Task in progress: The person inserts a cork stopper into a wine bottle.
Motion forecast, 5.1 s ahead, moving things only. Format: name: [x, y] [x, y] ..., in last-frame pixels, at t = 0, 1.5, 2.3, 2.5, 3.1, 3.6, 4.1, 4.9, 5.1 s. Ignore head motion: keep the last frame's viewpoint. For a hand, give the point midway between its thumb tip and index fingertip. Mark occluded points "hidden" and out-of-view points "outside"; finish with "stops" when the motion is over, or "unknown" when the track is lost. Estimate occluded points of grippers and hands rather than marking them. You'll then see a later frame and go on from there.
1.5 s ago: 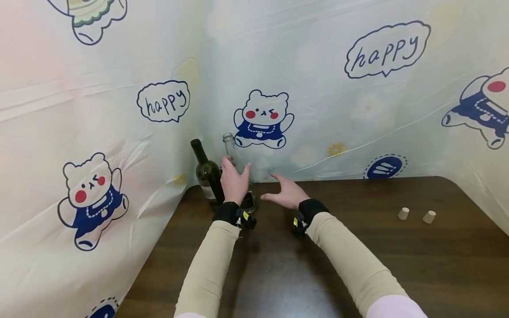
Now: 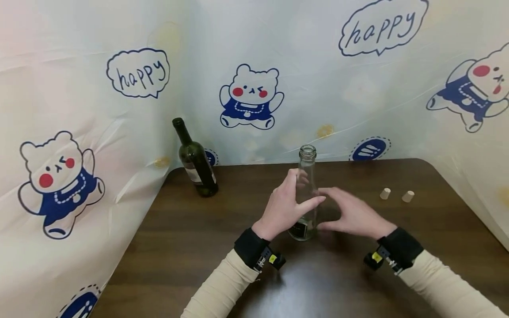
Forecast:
clear glass bottle: [305, 196] [303, 196] [306, 197] [306, 197] [306, 195] [304, 195] [315, 193] [383, 148] [384, 148]
beige cork stopper: [385, 193] [336, 143] [309, 141] [310, 142] [309, 146] [308, 144] [322, 138] [406, 97] [407, 96]
left hand: [307, 188] [306, 188] [307, 186] [307, 186] [306, 185] [296, 207] [295, 213] [226, 182] [190, 157]
right hand: [311, 208] [326, 145] [297, 143] [292, 144] [295, 150] [293, 188] [305, 196] [376, 149] [376, 149]

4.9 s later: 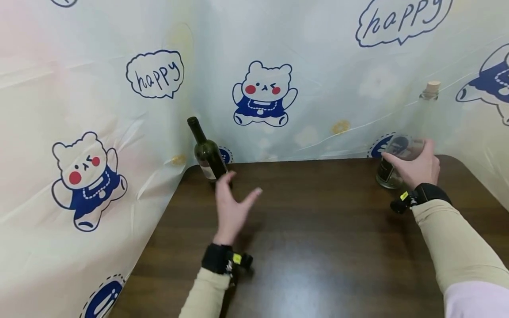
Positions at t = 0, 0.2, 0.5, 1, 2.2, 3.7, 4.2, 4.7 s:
dark green wine bottle: [210, 158] [209, 158] [209, 158] [227, 159] [317, 196] stops
beige cork stopper: [434, 197] [434, 197] [434, 197] [434, 197] [434, 197] hidden hidden [351, 133]
left hand: [238, 180] [204, 155] [203, 152] [222, 154] [313, 198] stops
right hand: [397, 146] [398, 145] [398, 146] [377, 143] [309, 195] unknown

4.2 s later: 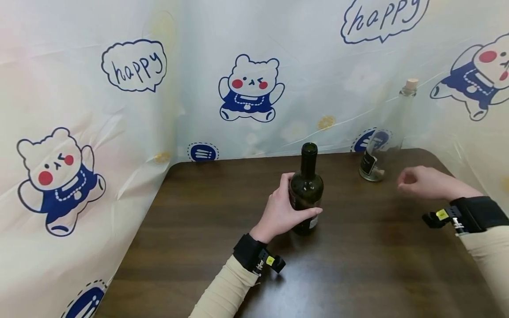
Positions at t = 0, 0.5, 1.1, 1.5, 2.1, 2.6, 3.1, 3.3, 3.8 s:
dark green wine bottle: [306, 191] [306, 191] [307, 191] [307, 192] [308, 192] [308, 191] [307, 189] [305, 191] [375, 172]
beige cork stopper: hidden [343, 127] [313, 137] [313, 140] [314, 142] [313, 142] [310, 139] [309, 140] [416, 110]
left hand: [303, 193] [304, 192] [304, 192] [303, 191] [303, 191] [303, 191] [302, 199] [299, 206] [311, 218]
right hand: [390, 186] [329, 130] [299, 139] [295, 142] [298, 146] [298, 145] [297, 185] [293, 196] [357, 176]

